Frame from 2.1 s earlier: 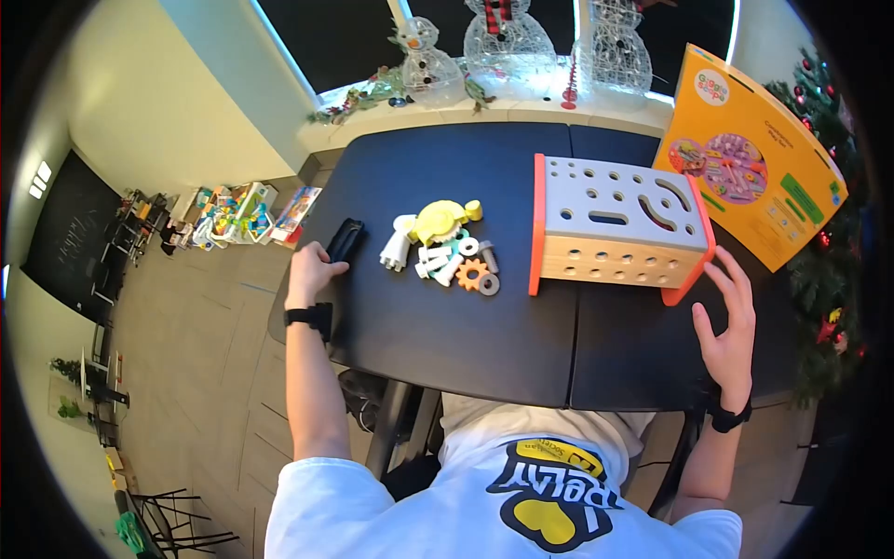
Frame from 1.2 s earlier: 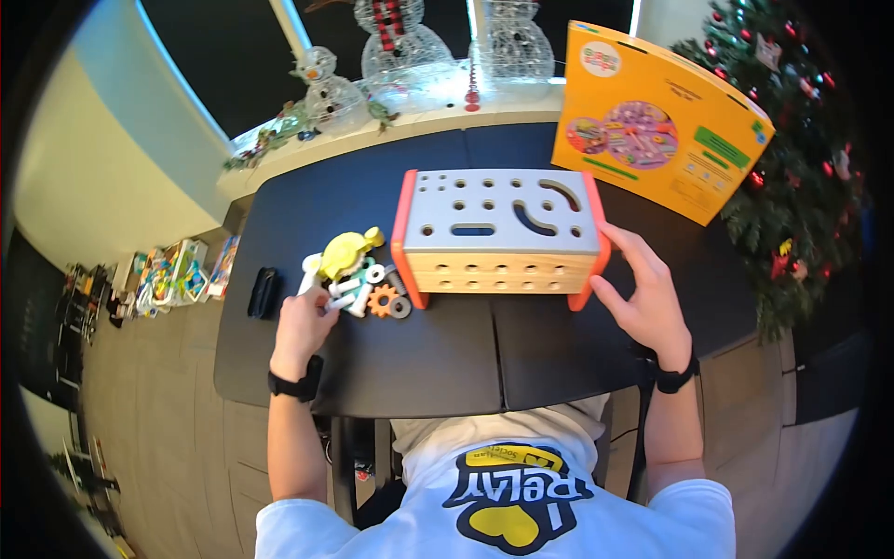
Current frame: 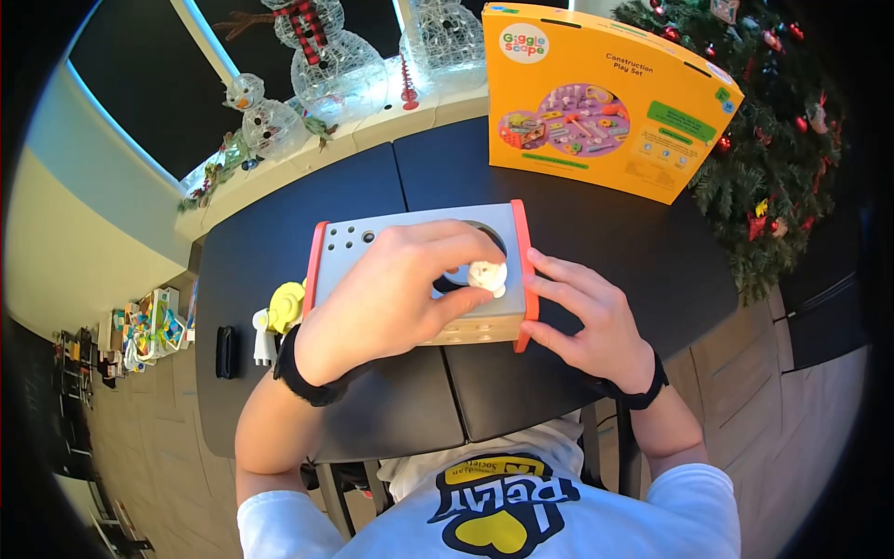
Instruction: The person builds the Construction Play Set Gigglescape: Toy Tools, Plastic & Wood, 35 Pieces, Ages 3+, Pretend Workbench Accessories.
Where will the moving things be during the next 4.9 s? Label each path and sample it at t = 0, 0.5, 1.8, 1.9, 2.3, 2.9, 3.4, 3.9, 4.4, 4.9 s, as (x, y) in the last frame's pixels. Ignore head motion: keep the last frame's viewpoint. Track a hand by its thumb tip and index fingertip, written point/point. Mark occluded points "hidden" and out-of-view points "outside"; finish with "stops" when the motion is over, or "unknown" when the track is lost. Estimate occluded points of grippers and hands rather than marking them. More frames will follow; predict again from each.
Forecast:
white toy bolt: (486, 277) (505, 271) stops
left hand: (481, 296)/(497, 262) (502, 287)/(512, 255) (484, 285)/(497, 268) (491, 281)/(508, 267) (501, 279)/(510, 265) (493, 288)/(520, 266) (495, 288)/(500, 261) (492, 282)/(490, 262) (505, 281)/(490, 275) (513, 286)/(509, 267)

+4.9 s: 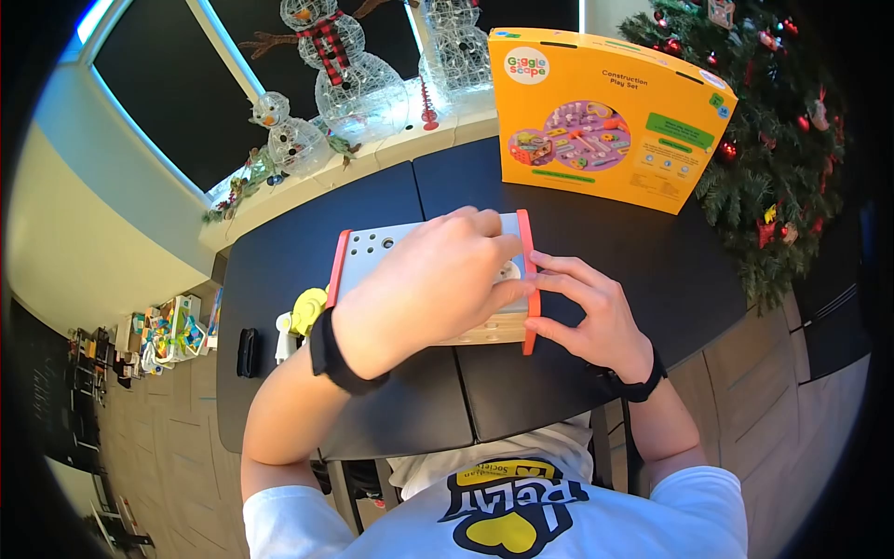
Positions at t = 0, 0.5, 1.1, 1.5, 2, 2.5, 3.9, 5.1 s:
left hand: (512, 278)/(510, 262) (513, 282)/(511, 254) (518, 305)/(515, 252) (524, 304)/(517, 273) (508, 312)/(512, 275) (501, 296)/(505, 277) (497, 293)/(507, 266) (491, 291)/(496, 268)

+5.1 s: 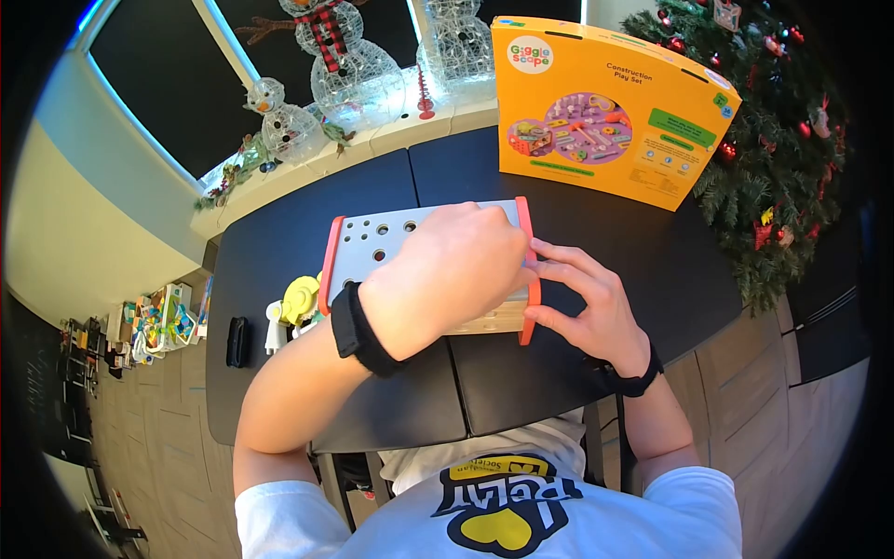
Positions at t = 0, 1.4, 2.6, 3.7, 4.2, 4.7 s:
left hand: (489, 282)/(495, 259) (497, 279)/(498, 261) (507, 284)/(503, 261) (513, 283)/(507, 258) (502, 287)/(518, 266) (512, 285)/(502, 266)

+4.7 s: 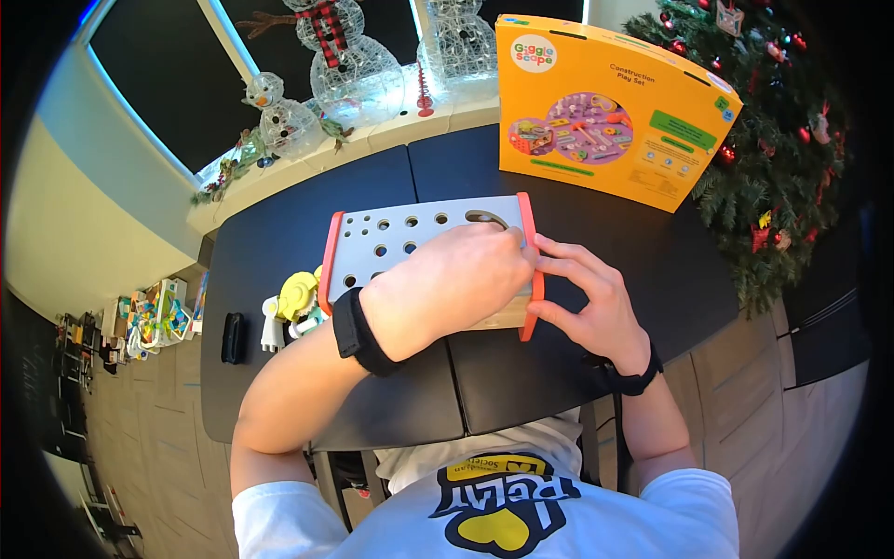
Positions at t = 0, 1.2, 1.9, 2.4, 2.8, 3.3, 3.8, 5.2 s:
wooden toy toolbox with red ends: (430, 263) (446, 264) (446, 266) (446, 265) (445, 265) (443, 265) (447, 254) (466, 286)
white toy bolt: hidden (521, 260) (521, 260) (521, 260) (521, 260) (521, 260) (523, 227) hidden
gray toy bolt: hidden (345, 315) (371, 355) (467, 327) (478, 317) (468, 315) (480, 284) (464, 226)
left hand: (513, 283)/(504, 264) (334, 321)/(341, 302) (382, 374)/(364, 354) (484, 344)/(461, 329) (498, 330)/(471, 313) (429, 322)/(407, 316) (356, 297)/(355, 288) (357, 330)/(352, 282)
right hand: (532, 307)/(535, 261) (547, 299)/(543, 252) (544, 307)/(546, 255) (545, 305)/(545, 256) (547, 305)/(545, 257) (545, 311)/(549, 248) (547, 265)/(547, 253) (546, 295)/(550, 263)

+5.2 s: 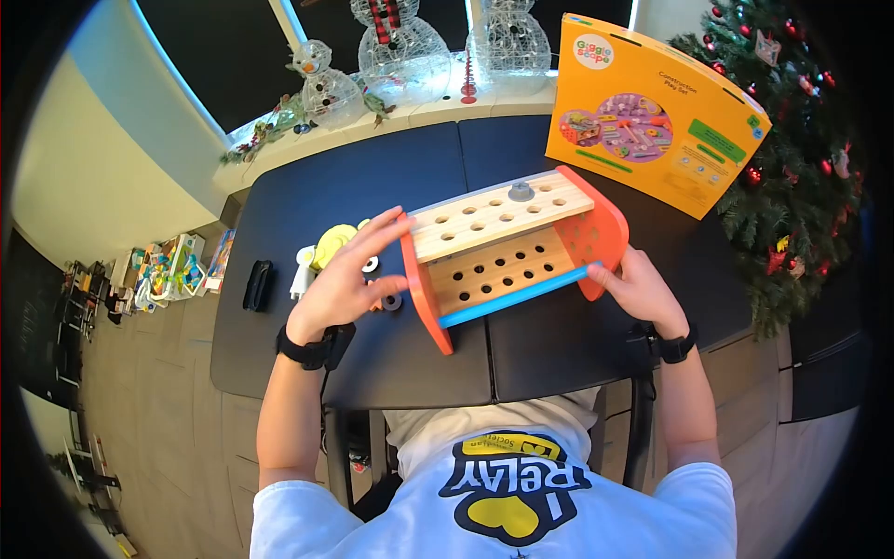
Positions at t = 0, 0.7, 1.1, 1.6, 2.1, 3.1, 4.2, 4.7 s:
wooden toy toolbox with red ends: (513, 252) (515, 272) (511, 275) (501, 276) (501, 276) (509, 262) (532, 283) (538, 284)
gray toy bolt: (521, 191) (516, 238) (511, 240) (513, 234) (513, 234) (508, 233) (516, 255) (518, 255)
gray toy nut: (393, 300) (391, 300) (391, 300) (370, 266) (496, 167) hidden hidden (533, 262)
left hand: (408, 275)/(411, 226) (431, 299)/(425, 282) (389, 322)/(395, 291) (378, 268)/(375, 257) (483, 191)/(479, 168) (490, 256)/(509, 223) (487, 253)/(498, 243) (501, 243)/(506, 243)
right hand: (588, 268)/(593, 240) (575, 179)/(575, 169) (565, 184)/(567, 157) (542, 229)/(519, 196) (506, 171)/(496, 148) (543, 248)/(541, 242) (524, 256)/(530, 259) (527, 260)/(536, 255)

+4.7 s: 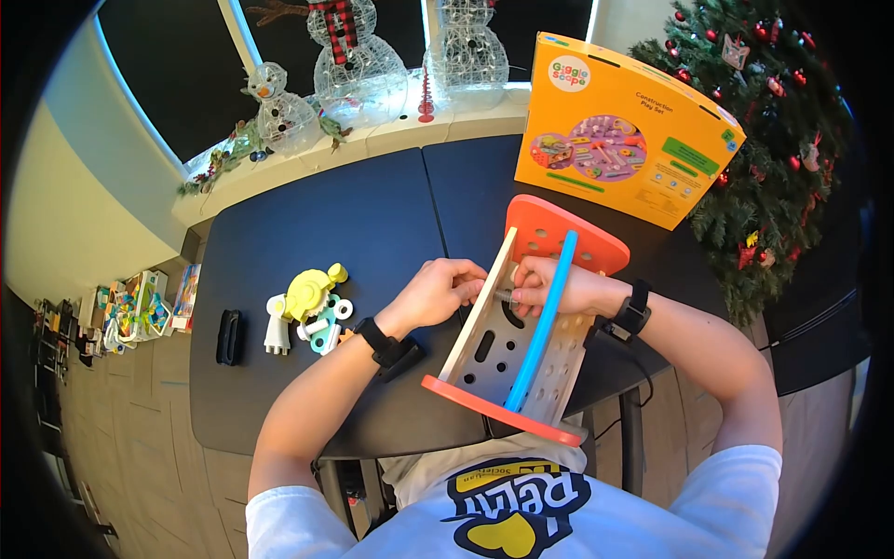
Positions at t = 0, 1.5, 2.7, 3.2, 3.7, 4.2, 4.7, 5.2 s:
left hand: (482, 283)/(486, 281) (482, 286)/(484, 284) (484, 282)/(486, 282) (501, 284)/(487, 291) (499, 283)/(482, 297) stops
right hand: (510, 298)/(517, 290) (514, 305)/(514, 297) (511, 294)/(527, 314) (513, 315)/(531, 315) (510, 324)/(527, 309) (511, 308)/(525, 300) (528, 304)/(525, 304) (516, 300)/(515, 300)

